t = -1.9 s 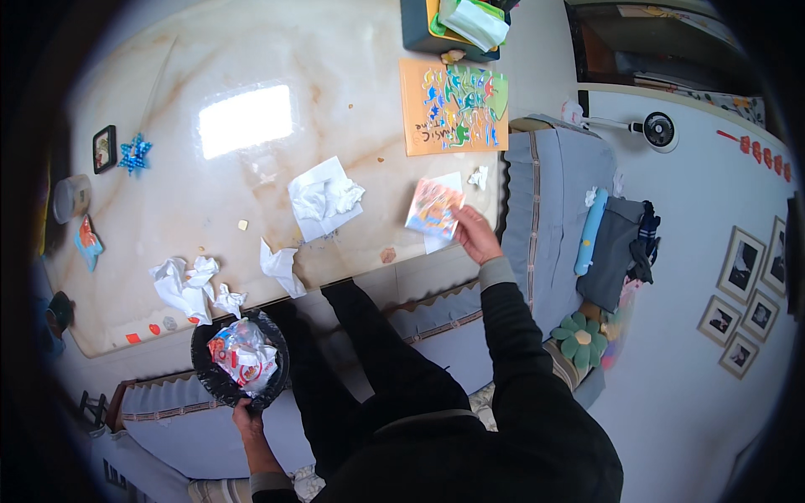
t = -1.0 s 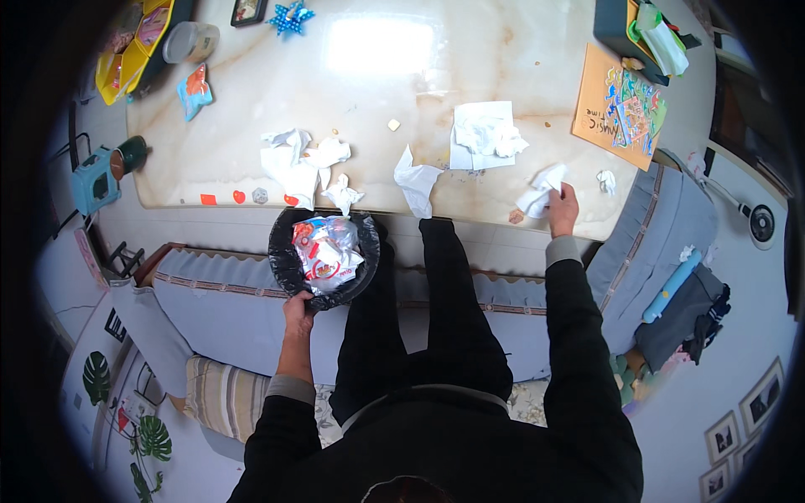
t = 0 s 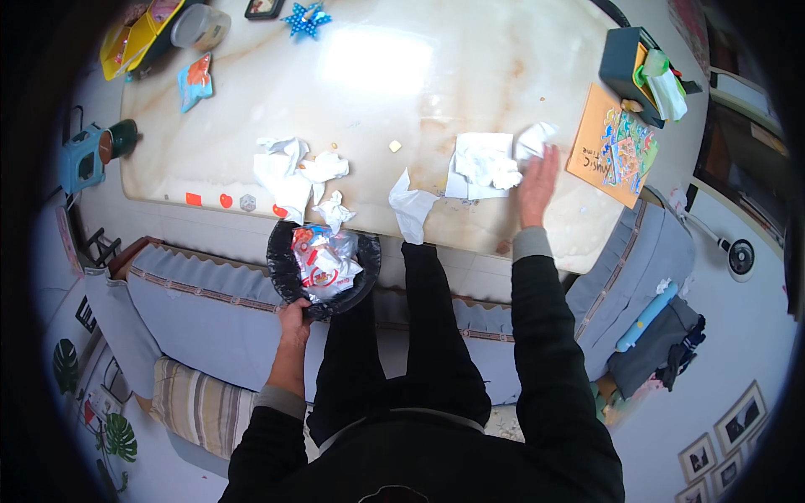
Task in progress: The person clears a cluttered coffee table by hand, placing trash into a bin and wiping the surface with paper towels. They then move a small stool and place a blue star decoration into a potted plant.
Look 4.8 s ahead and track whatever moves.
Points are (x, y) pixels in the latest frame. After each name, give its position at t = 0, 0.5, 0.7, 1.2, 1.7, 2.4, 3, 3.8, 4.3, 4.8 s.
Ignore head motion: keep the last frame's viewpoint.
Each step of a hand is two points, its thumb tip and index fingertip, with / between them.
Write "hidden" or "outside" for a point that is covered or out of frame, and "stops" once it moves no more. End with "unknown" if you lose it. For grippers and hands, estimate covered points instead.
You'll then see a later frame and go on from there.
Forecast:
trash bin with black liner: (324, 267) (337, 264) (343, 266) (329, 258) (315, 254) (277, 245) (287, 246) (267, 245) (270, 259) (275, 291)
white tissue: (533, 141) (436, 147) (508, 142) (406, 179) (414, 157) hidden hidden hidden hidden hidden
white paper towel with crumpled wad: (484, 166) (418, 187) (470, 158) (385, 200) (395, 179) (254, 222) (280, 239) (239, 183) (257, 262) (291, 268)
folded white tissue: (410, 205) (410, 205) (410, 205) (377, 234) hidden hidden hidden hidden hidden hidden
large crumpled white paper towel: (283, 175) (283, 175) (283, 175) (283, 175) (283, 175) (245, 239) (240, 240) (240, 240) (240, 240) hidden
left hand: (306, 302)/(302, 292) (320, 299)/(317, 293) (324, 300)/(321, 293) (321, 291)/(317, 285) (303, 289)/(300, 284) (274, 282)/(272, 279) (285, 286)/(283, 281) (265, 289)/(263, 284) (269, 307)/(266, 302) (269, 353)/(262, 346)
right hand: (534, 158)/(545, 146) (451, 170)/(454, 153) (512, 157)/(518, 142) (397, 195)/(419, 178) (413, 177)/(433, 162) (265, 213)/(248, 205) (284, 241)/(270, 234) (249, 175)/(237, 168) (259, 273)/(245, 270) (295, 302)/(286, 286)

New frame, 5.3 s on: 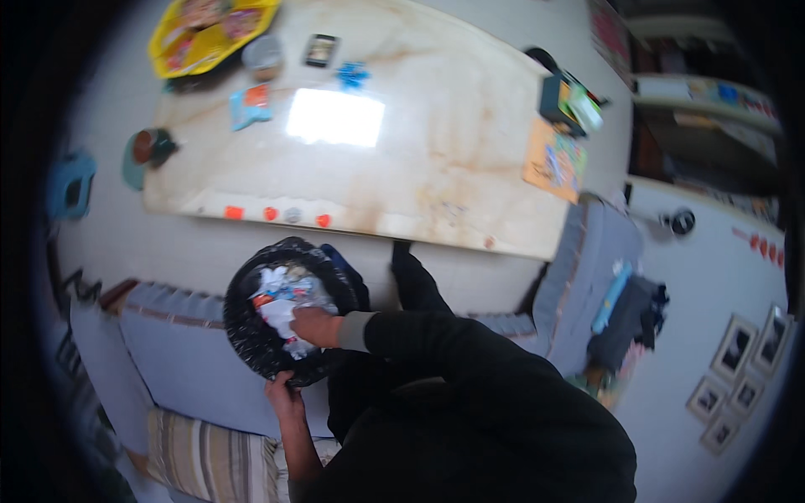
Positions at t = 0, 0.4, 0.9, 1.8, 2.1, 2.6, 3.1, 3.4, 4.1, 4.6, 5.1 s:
trash bin with black liner: (294, 311) (300, 304) (323, 296) (309, 302) (330, 294) (338, 292) (318, 286) (316, 282) (284, 300) (227, 295) (170, 311)
white paper towel with crumpled wad: (287, 321) (270, 346) (397, 246) (461, 219) (347, 261) (501, 151) (317, 236) (399, 172) (316, 231) (264, 285) (229, 298)
left hand: (290, 372)/(282, 363) (281, 360)/(277, 348) (303, 361)/(294, 350) (293, 344)/(287, 337) (312, 328)/(306, 320) (320, 325)/(314, 316) (307, 319)/(302, 314) (306, 319)/(302, 315) (283, 347)/(278, 342) (238, 358)/(233, 355) (183, 373)/(179, 368)
right hand: (305, 333)/(298, 328) (323, 346)/(303, 343) (498, 248)/(488, 232) (492, 216)/(494, 209) (402, 242)/(397, 240) (519, 153)/(520, 144) (354, 216)/(345, 214) (426, 165)/(417, 159) (310, 236)/(302, 228) (239, 282)/(229, 280) (204, 335)/(198, 330)

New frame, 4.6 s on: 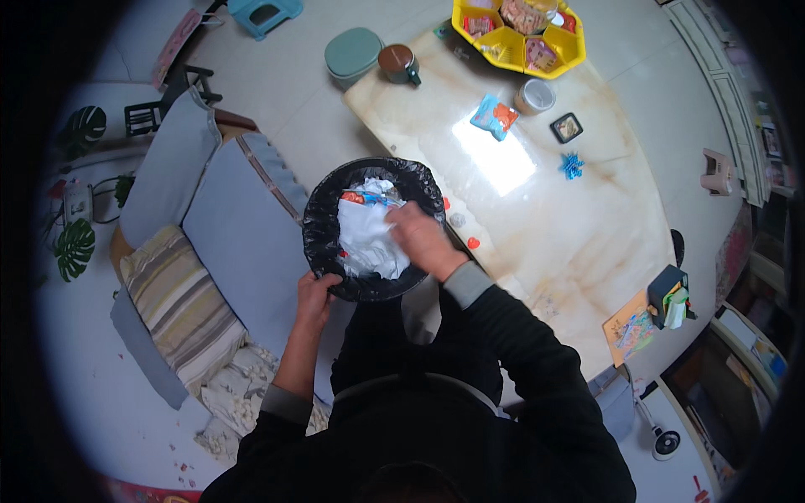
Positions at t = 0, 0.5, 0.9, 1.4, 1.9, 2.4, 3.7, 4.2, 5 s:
trash bin with black liner: (374, 229) (291, 184) (249, 147) (255, 73) (243, 52) (229, 42) outside (304, 4) (395, 29)
white paper towel with crumpled wad: (374, 235) (334, 217) (393, 43) stops
left hand: (337, 278)/(334, 272) (273, 244)/(271, 237) (233, 211)/(234, 203) (227, 137)/(230, 133) (213, 108)/(216, 106) (202, 97)/(204, 98) (202, 32)/(210, 33) (264, 33)/(271, 33) (355, 47)/(356, 51)
right hand: (399, 233)/(392, 224) (315, 234)/(311, 224) (387, 165)/(387, 155) (423, 119)/(435, 111) (355, 134)/(360, 131) (349, 115)/(352, 110) (353, 111)/(385, 118) (388, 59)/(401, 58) (440, 54)/(460, 50)

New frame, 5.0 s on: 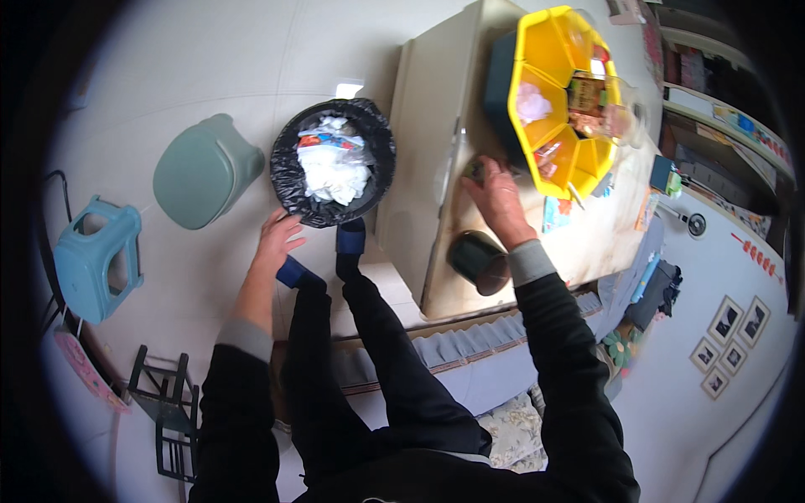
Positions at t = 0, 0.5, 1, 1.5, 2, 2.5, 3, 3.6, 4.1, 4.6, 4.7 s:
blue and orange snack bag: (556, 214) (556, 214) (556, 214) (556, 214) (556, 214) (556, 214) (556, 214) (556, 214) (556, 214) (538, 198) (530, 195)
clear plastic jar: (594, 178) (594, 178) (594, 178) (594, 178) (594, 178) (594, 178) (594, 178) (594, 178) (602, 163) (612, 137) (612, 137)
small teal packet: (475, 170) (476, 171) (535, 244) (571, 268) (632, 278) (630, 292) hidden hidden hidden hidden hidden
left hand: (294, 218)/(286, 211) (250, 339)/(250, 332) (386, 391)/(387, 375) (537, 479)/(531, 478) (601, 432)/(597, 433) (560, 357)/(554, 362) (565, 356)/(562, 358) (560, 261)/(553, 242) (580, 159)/(568, 151) (532, 206)/(509, 185) (529, 205)/(502, 185)
right hand: (466, 180)/(482, 156) (464, 173)/(477, 163) (521, 229)/(510, 226) (552, 255)/(548, 255) (613, 270)/(610, 265) (617, 286)/(614, 284) (634, 230)/(633, 231) (596, 230)/(610, 211) stops

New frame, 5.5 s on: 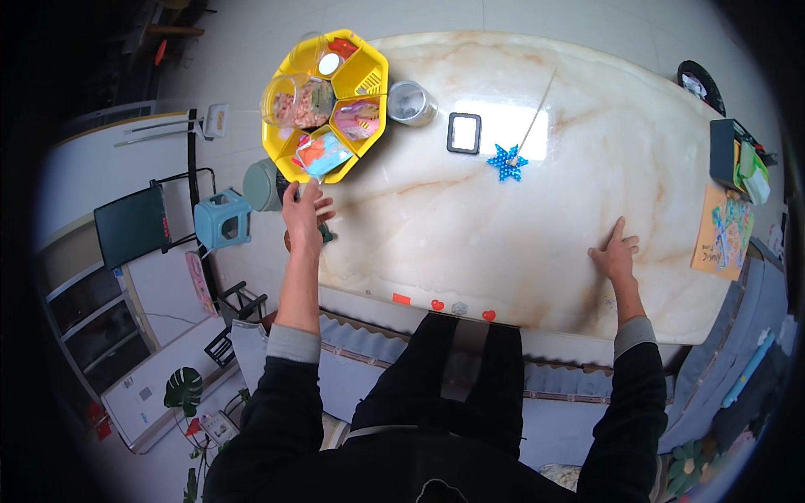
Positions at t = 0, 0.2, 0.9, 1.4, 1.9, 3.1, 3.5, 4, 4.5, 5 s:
blue polka-dot pinwheel: (507, 162) (507, 162) (502, 221) (406, 315) (388, 390) (177, 339) (161, 350) (152, 339) (139, 361) (140, 400)
left hand: (317, 186)/(312, 185) (407, 227)/(404, 221) (506, 195)/(500, 200) (398, 288)/(411, 294) (385, 368)/(386, 369) (204, 362)/(204, 355) (174, 352)/(174, 349) (163, 343)/(165, 340) (168, 346)/(171, 343) (206, 360)/(209, 357)
right hand: (593, 253)/(625, 218) (591, 253)/(624, 219) (593, 253)/(626, 218) (596, 250)/(628, 215) (559, 263)/(562, 253) (188, 350)/(195, 349) (164, 353)/(170, 353) (155, 343)/(159, 343) (145, 357)/(149, 358) (150, 398)/(152, 399)

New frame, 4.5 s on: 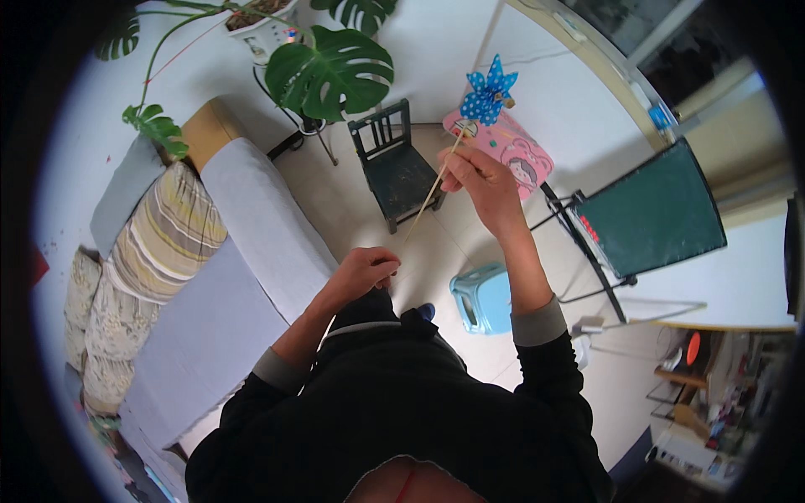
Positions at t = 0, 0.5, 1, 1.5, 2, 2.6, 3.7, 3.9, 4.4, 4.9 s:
blue polka-dot pinwheel: (487, 92) outside outside outside outside outside outside outside outside outside
left hand: (395, 265)/(396, 270) (335, 228)/(339, 231) (283, 231)/(287, 233) (292, 292)/(296, 291) (288, 268)/(291, 268) (289, 275)/(292, 274) stops
right hand: (452, 162)/(441, 162) outside outside outside outside (250, 4)/(255, 7) (251, 10)/(258, 11) (253, 14)/(257, 12) (253, 14)/(258, 11) (248, 2)/(252, 4)

